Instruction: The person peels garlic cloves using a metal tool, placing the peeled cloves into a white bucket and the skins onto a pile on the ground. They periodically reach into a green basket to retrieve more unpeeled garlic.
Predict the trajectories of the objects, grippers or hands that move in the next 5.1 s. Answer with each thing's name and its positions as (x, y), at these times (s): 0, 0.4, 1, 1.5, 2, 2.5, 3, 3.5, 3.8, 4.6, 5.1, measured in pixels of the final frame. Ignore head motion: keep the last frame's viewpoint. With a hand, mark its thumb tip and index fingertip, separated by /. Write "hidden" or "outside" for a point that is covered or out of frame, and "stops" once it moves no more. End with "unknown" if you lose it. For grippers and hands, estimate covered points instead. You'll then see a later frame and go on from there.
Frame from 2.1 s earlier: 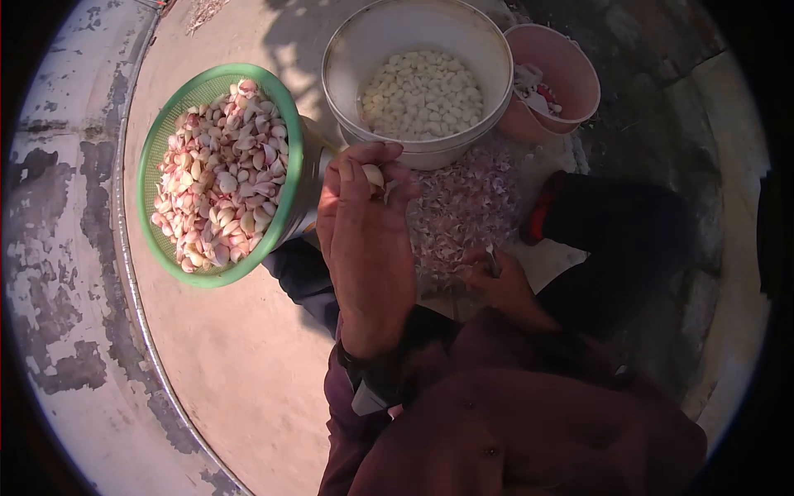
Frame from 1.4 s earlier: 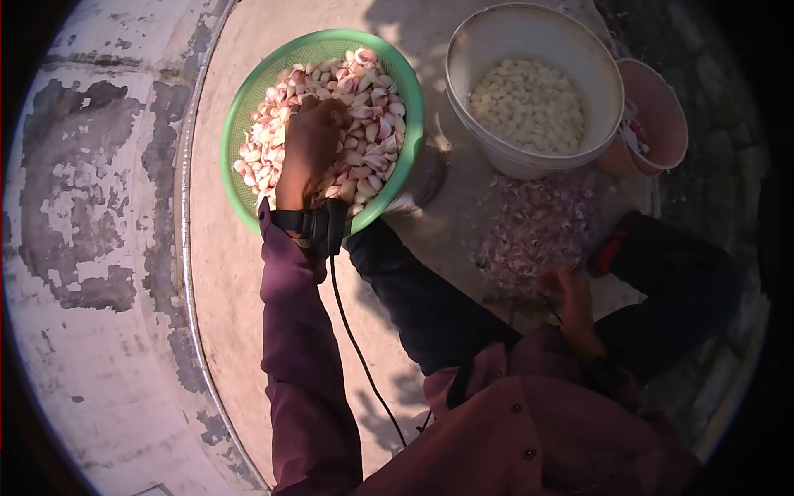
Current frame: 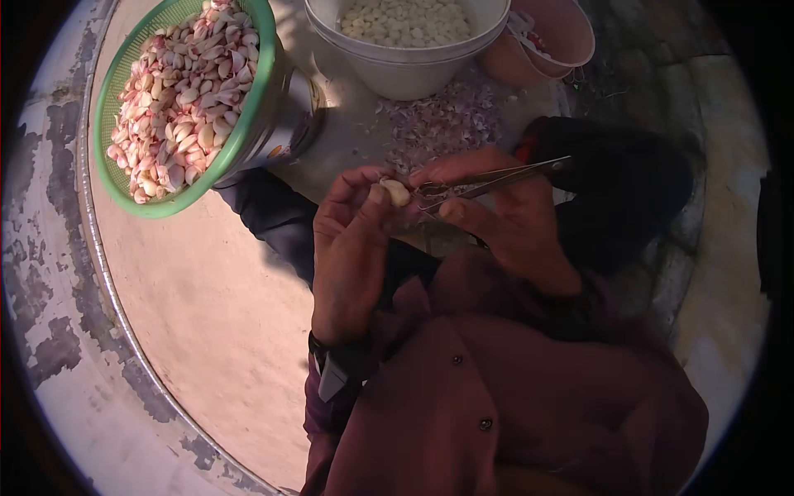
metal tweezers: (490, 180) (495, 201) (487, 191) (489, 197) (511, 197) (511, 205) (501, 207) (506, 193) (499, 204) (500, 201) (521, 165)
single garlic clove: (395, 192) (416, 224) (423, 219) (419, 211) (436, 219) (444, 230) (435, 227) (427, 223) (436, 227) (437, 233) (416, 217)
left hand: (379, 188)/(384, 170) (409, 221)/(403, 200) (425, 221)/(419, 195) (429, 224)/(418, 204) (436, 224)/(438, 202) (440, 236)/(447, 212) (449, 238)/(433, 210) (426, 226)/(424, 211) (432, 230)/(427, 215) (429, 230)/(429, 208) (384, 207)/(424, 191)
right hand: (446, 210)/(437, 180) (456, 229)/(449, 211) (470, 197)/(451, 196) (472, 202)/(460, 198) (477, 213)/(470, 197) (475, 226)/(469, 214) (465, 225)/(460, 216) (474, 203)/(471, 190) (465, 224)/(461, 206) (465, 217)/(461, 206) (489, 175)/(485, 169)

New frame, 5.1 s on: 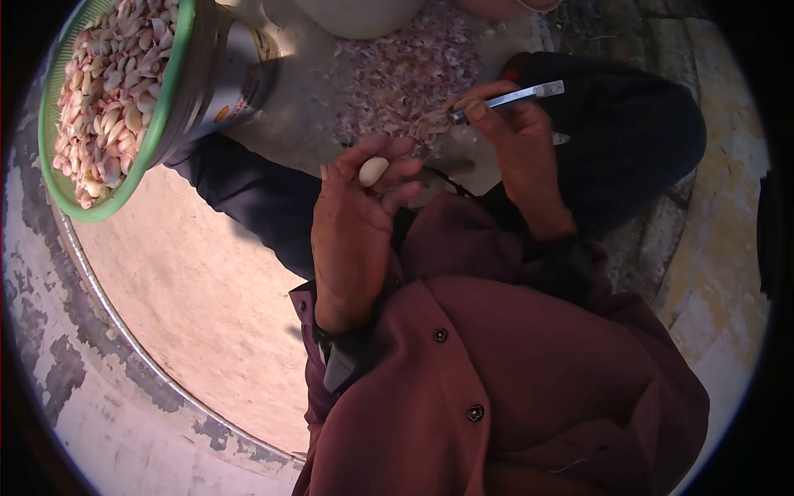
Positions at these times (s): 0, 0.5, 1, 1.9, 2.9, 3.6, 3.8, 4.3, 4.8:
metal tweezers: (506, 99) (472, 107) (446, 117) (440, 114) (444, 111) (470, 197) (476, 197) (484, 152) (474, 152)
single garlic clove: (372, 171) (375, 134) outside hidden hidden hidden hidden hidden hidden
small handful of garlic cloves: hidden hidden hidden hidden (173, 125) (368, 219) (371, 226) (381, 192) (364, 185)
left hand: (329, 163)/(381, 137) (287, 142)/(376, 99) outside (117, 114)/(74, 125) (138, 128)/(165, 82) (318, 165)/(391, 164) (327, 177)/(385, 163) (326, 158)/(396, 166) (388, 185)/(373, 163)
right hand: (465, 113)/(460, 104) (437, 123)/(437, 115) (426, 133)/(426, 127) (412, 136)/(412, 128) (416, 133)/(415, 128) (399, 243)/(391, 197) (408, 248)/(399, 199) (445, 173)/(429, 161) (423, 174)/(416, 159)

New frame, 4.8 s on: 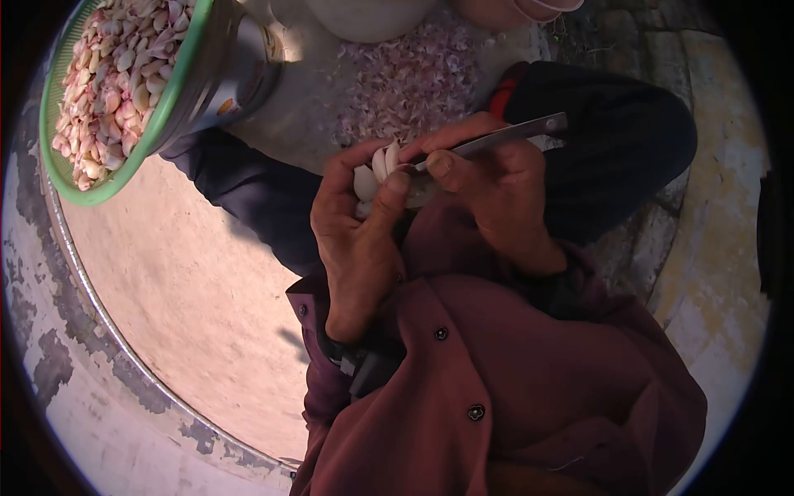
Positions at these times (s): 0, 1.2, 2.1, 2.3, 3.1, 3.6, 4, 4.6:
metal tweezers: (488, 141) (494, 148) (472, 183) (499, 132) (487, 117) (484, 178) (475, 200) (473, 209)
small handful of garlic cloves: (377, 172) (407, 207) (388, 165) (398, 172) (391, 180) (393, 167) (395, 174) hidden
left hand: (401, 172)/(386, 152) (422, 206)/(414, 191) (370, 158)/(391, 161) (384, 162)/(397, 157) (414, 182)/(411, 169) (382, 162)/(388, 155) (372, 161)/(385, 162) (373, 162)/(386, 167)
right hand: (439, 160)/(432, 147) (469, 172)/(457, 165) (458, 218)/(445, 210) (495, 158)/(477, 150) (458, 146)/(446, 141) (429, 200)/(427, 169) (419, 217)/(423, 185) (419, 211)/(423, 184)

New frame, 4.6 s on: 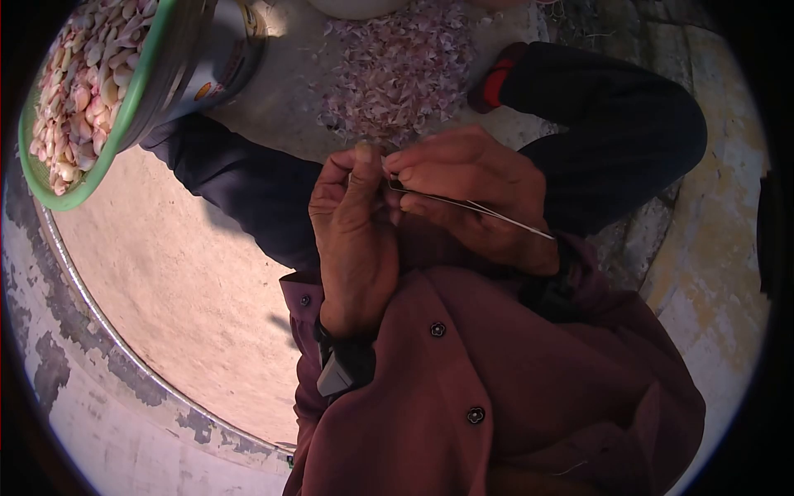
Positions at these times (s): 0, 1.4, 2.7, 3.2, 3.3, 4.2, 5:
metal tweezers: (471, 207) (482, 133) (472, 185) (481, 164) (475, 164) (448, 185) (475, 153)
small handful of garlic cloves: hidden (381, 188) (361, 174) (348, 180) (354, 180) (371, 157) (365, 166)
left hand: (357, 150)/(372, 155) (396, 175)/(383, 170) (328, 147)/(366, 135) (332, 158)/(353, 148) (337, 160)/(354, 150) (341, 149)/(374, 122) (332, 155)/(367, 135)
right hand: (410, 207)/(414, 177) (461, 151)/(441, 143) (422, 196)/(422, 161) (424, 207)/(423, 178) (424, 201)/(422, 172) (401, 201)/(394, 179) (413, 192)/(406, 162)

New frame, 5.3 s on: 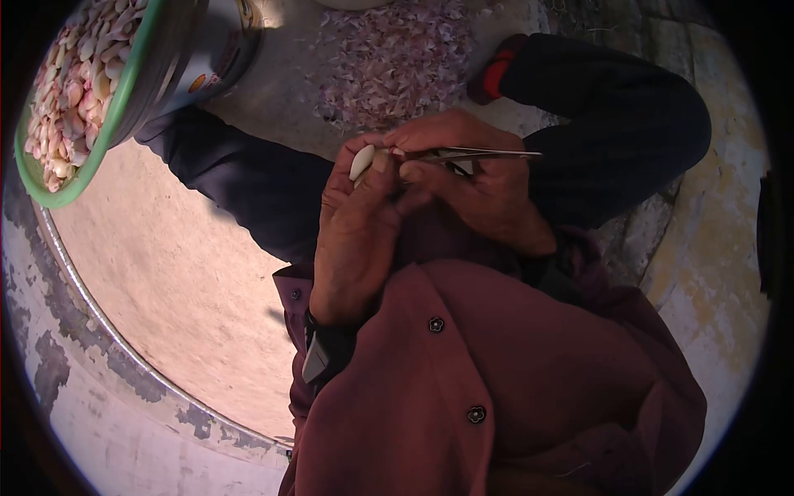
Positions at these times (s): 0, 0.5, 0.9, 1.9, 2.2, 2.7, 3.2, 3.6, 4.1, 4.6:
metal tweezers: (469, 154) (469, 165) (472, 189) (456, 201) (457, 174) (471, 135) (478, 126) (470, 127) (476, 142) (475, 134)
small handful of garlic cloves: (366, 161) (356, 163) (343, 175) (341, 186) (347, 186) (354, 190) (347, 195) (353, 186) (365, 194) (365, 209)
left hand: (377, 156)/(385, 135) (364, 153)/(370, 140) (370, 151)/(369, 154) (342, 155)/(367, 173) (346, 153)/(369, 174) (330, 153)/(369, 160) (352, 162)/(366, 150) (373, 165)/(379, 150) (396, 171)/(389, 165) (389, 174)/(383, 165)
right hand: (410, 176)/(408, 148) (408, 194)/(410, 152) (415, 216)/(413, 178) (399, 222)/(394, 191) (401, 211)/(396, 188) (430, 158)/(417, 149) (430, 148)/(420, 144) (430, 149)/(420, 141) (422, 168)/(415, 141) (425, 162)/(414, 142)

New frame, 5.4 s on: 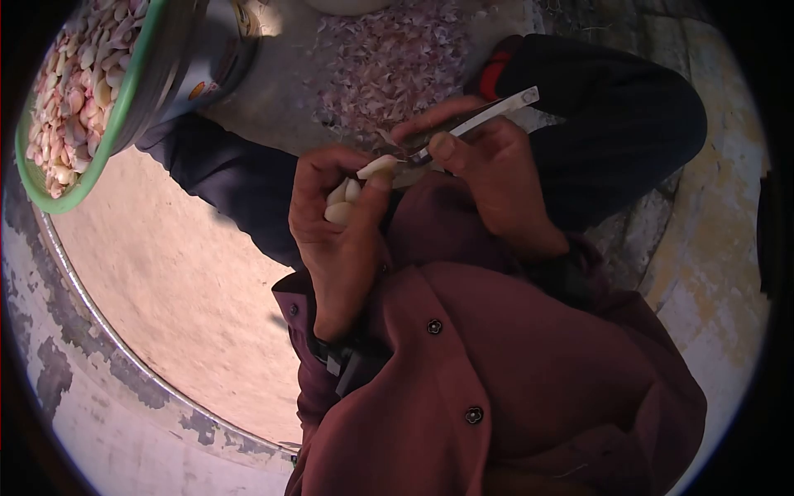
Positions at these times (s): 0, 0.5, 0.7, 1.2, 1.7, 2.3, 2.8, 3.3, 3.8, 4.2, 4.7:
metal tweezers: (474, 124) (470, 126) (460, 127) (469, 128) (475, 132) (453, 128) (466, 127) (462, 126) (466, 122) (475, 137) (471, 124)
left hand: (383, 172)/(362, 163) (395, 177)/(376, 164) (383, 179)/(377, 160) (377, 171)/(367, 155) (389, 185)/(382, 169) (398, 190)/(385, 170) (390, 184)/(381, 170) (394, 178)/(377, 164) (389, 172)/(373, 155) (382, 169)/(375, 150) (389, 168)/(385, 154)
right hand: (433, 137)/(419, 124) (444, 140)/(425, 128) (444, 138)/(427, 130) (427, 152)/(418, 137) (426, 170)/(415, 146) (438, 141)/(419, 139) (445, 139)/(422, 129) (446, 136)/(427, 129) (445, 133)/(427, 128) (428, 164)/(423, 148) (431, 150)/(423, 137)

